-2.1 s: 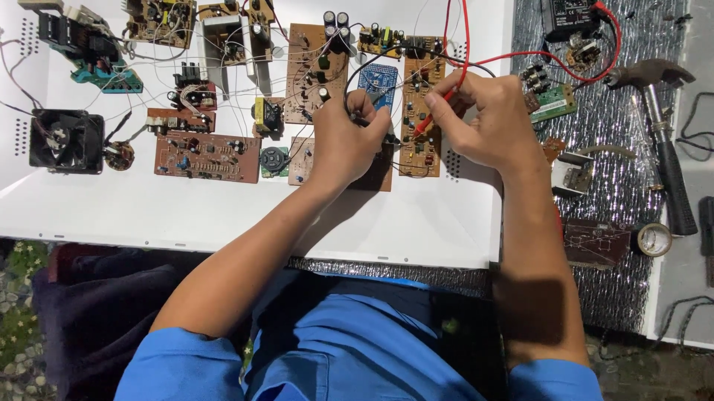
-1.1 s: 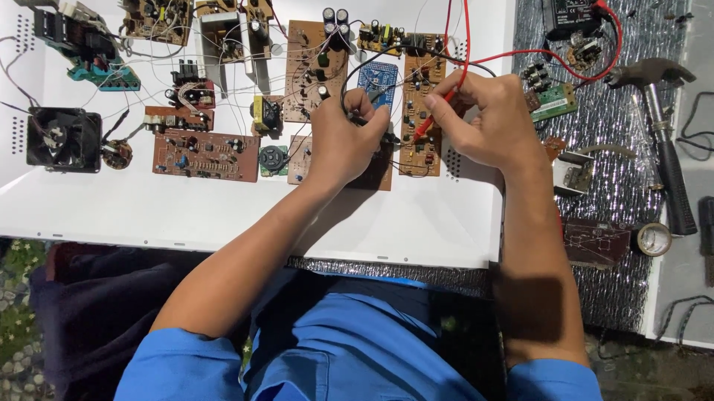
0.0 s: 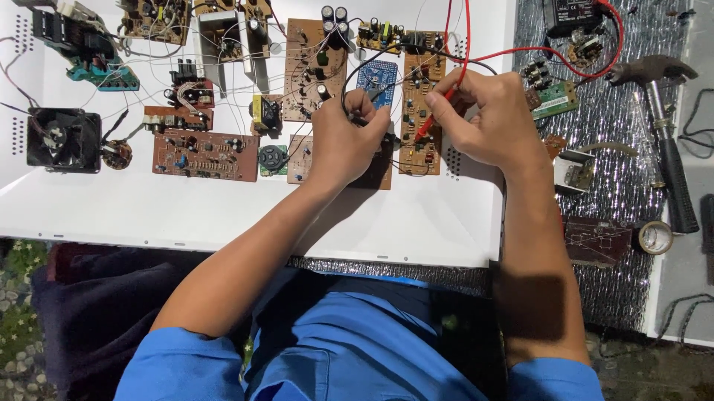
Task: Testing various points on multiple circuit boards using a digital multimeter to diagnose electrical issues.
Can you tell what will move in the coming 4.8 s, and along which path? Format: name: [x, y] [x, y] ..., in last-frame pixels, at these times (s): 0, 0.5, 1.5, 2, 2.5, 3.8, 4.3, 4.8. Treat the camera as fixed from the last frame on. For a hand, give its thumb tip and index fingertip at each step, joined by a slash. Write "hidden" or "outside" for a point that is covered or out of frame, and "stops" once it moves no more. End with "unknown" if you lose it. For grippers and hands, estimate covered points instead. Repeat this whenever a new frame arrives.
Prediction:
red multimeter probe: [443, 104] [442, 106] [462, 88] stops
black multimeter probe: [366, 124] [366, 124] [372, 104] [382, 93] [381, 97] [380, 93] [389, 72] [392, 72]
left hand: [382, 109]/[362, 130] [384, 111]/[364, 133] [396, 86]/[365, 109] [404, 78]/[391, 103] [402, 81]/[384, 106] [399, 85]/[386, 104] [402, 75]/[387, 85] [407, 77]/[390, 86]
right hand: [431, 96]/[435, 105] [429, 99]/[432, 108] [456, 71]/[459, 82] [455, 72]/[459, 85] [452, 73]/[456, 84] stops

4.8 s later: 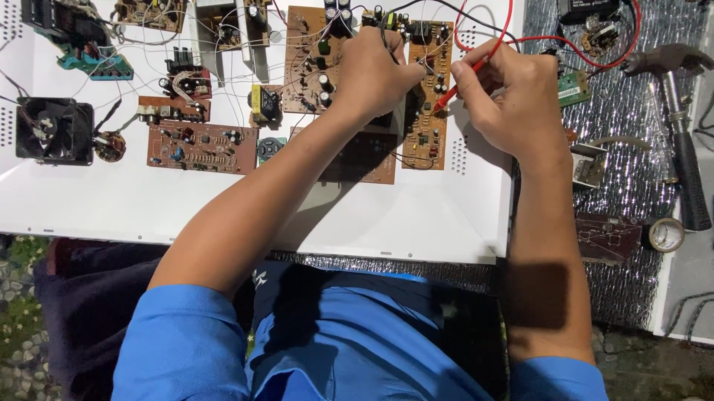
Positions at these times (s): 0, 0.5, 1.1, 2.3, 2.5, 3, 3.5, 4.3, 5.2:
black multimeter probe: [396, 61] [399, 66] [401, 67] [403, 72] [403, 73] [402, 72] [402, 81] [403, 86] [402, 87]
left hand: [412, 67]/[394, 76] [413, 70]/[401, 82] [413, 72]/[400, 81] [412, 71]/[403, 86] [413, 71]/[402, 84] [410, 70]/[401, 85] [411, 75]/[400, 92] stops

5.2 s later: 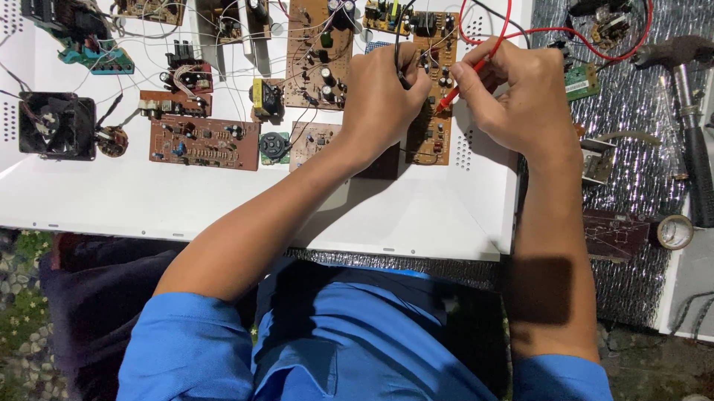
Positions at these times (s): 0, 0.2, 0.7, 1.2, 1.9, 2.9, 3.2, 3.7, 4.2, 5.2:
red multimeter probe: [467, 79] [467, 79] [468, 80] [467, 80] [463, 81] [449, 88] [453, 102] [448, 97] [452, 100] [454, 101]
black multimeter probe: [405, 81] [404, 82] [403, 83] [400, 84] [398, 83] [397, 88] [400, 94] [388, 87] stops
left hand: [419, 69]/[403, 90] [417, 70]/[403, 90] [417, 70]/[403, 91] [415, 71]/[402, 92] [411, 72]/[397, 94] [406, 83]/[402, 98] [412, 95]/[407, 112] [400, 84]/[393, 102] stops
right hand: [457, 65]/[465, 77] [457, 63]/[467, 80] [458, 64]/[467, 78] [456, 67]/[464, 82] [455, 68]/[461, 77] [439, 81]/[447, 85] [446, 97]/[451, 97] [438, 97]/[442, 93] [445, 98]/[445, 99] [447, 94]/[448, 97]

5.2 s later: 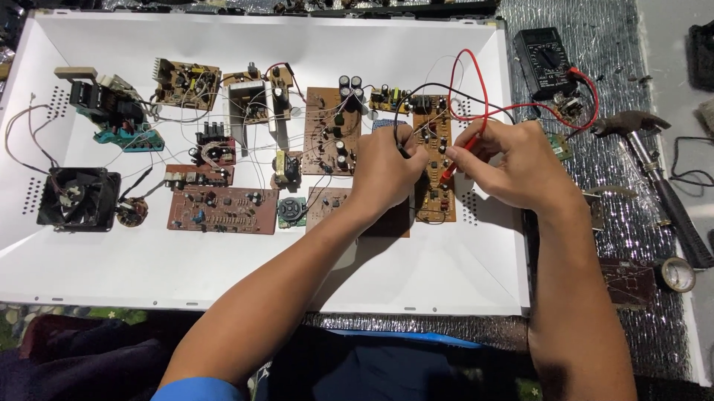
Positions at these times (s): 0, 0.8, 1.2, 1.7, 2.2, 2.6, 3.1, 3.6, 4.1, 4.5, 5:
red multimeter probe: [461, 156] [462, 158] [465, 155] [476, 151] [468, 160] [469, 160] [478, 138] [474, 141] [475, 142] [479, 131] [476, 132]
left hand: [415, 148]/[411, 162] [416, 151]/[411, 165] [416, 153]/[411, 166] [425, 150]/[410, 169] [429, 154]/[414, 173] [430, 155]/[411, 172] [425, 140]/[411, 162] [432, 141]/[416, 164] [431, 142]/[414, 165] [424, 135]/[409, 159] [425, 137]/[413, 160]
right hand: [455, 151]/[455, 153] [456, 156]/[456, 159] [461, 150]/[463, 153] [467, 149]/[472, 147] [459, 155]/[463, 158] [460, 156]/[464, 158] [469, 132]/[474, 134] [464, 134]/[470, 137] [464, 137]/[470, 138] [471, 122]/[473, 127] [467, 123]/[472, 128]

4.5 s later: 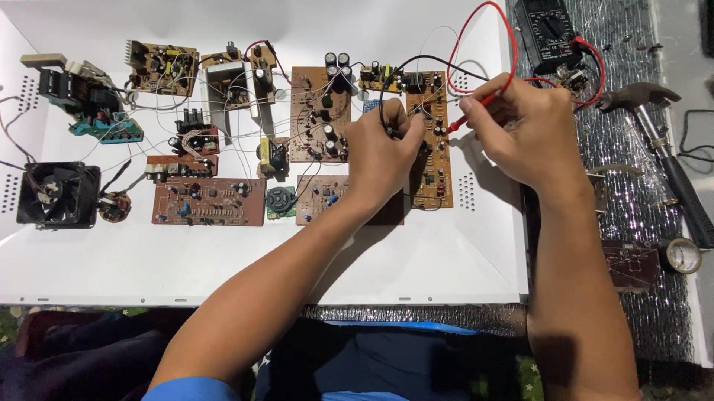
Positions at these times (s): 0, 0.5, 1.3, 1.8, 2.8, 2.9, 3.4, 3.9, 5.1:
red multimeter probe: [476, 109] [473, 110] [467, 117] [471, 109] [481, 108] [482, 104] [481, 91] [476, 97] [491, 94]
black multimeter probe: [394, 133] [397, 134] [396, 135] [404, 131] [408, 130] [407, 127] [397, 115] [395, 107] [380, 127]
left hand: [417, 116]/[402, 142] [419, 117]/[405, 143] [418, 118]/[401, 145] [427, 111]/[411, 137] [433, 110]/[415, 139] [435, 107]/[414, 134] [426, 85]/[407, 121] [416, 85]/[398, 115] [407, 111]/[401, 135]
right hand: [468, 99]/[470, 105] [463, 101]/[469, 106] [458, 108]/[464, 113] [463, 101]/[469, 106] [472, 96]/[476, 105] [473, 93]/[480, 103] [475, 81]/[478, 87] [472, 87]/[476, 93] [483, 85]/[485, 97]

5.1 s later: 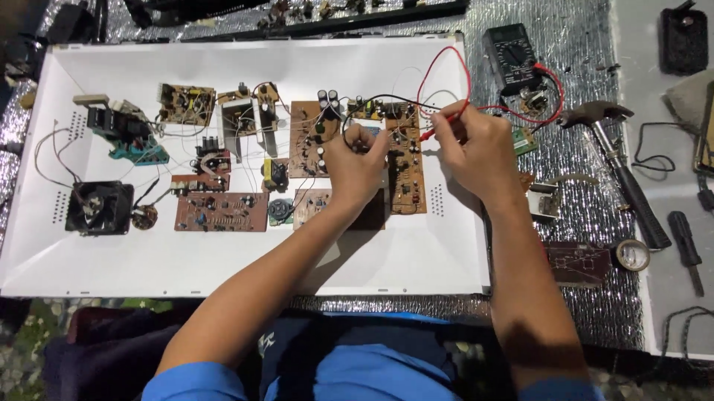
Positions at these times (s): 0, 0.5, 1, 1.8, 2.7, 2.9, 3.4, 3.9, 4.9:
red multimeter probe: [444, 124] [450, 162] [434, 174] [423, 178] [423, 178] [423, 177] [423, 177] [422, 178] [437, 173]
black multimeter probe: [359, 147] [368, 181] [374, 191] [370, 193] [365, 189] [367, 192] [366, 192] [365, 189] [376, 191]
left hand: [381, 134]/[376, 154] [390, 166]/[383, 186] [394, 177]/[387, 196] [387, 187]/[381, 201] [381, 181]/[377, 196] [380, 182]/[376, 198] [380, 185]/[376, 198] [380, 178]/[376, 193] [391, 181]/[386, 196]
right hand: [437, 116]/[440, 125] [444, 161]/[446, 167] [430, 177]/[431, 180] [418, 183]/[417, 184] [416, 182]/[416, 184] [417, 179]/[416, 181] [414, 178]/[414, 179] [415, 179]/[415, 180] [432, 174]/[431, 178]

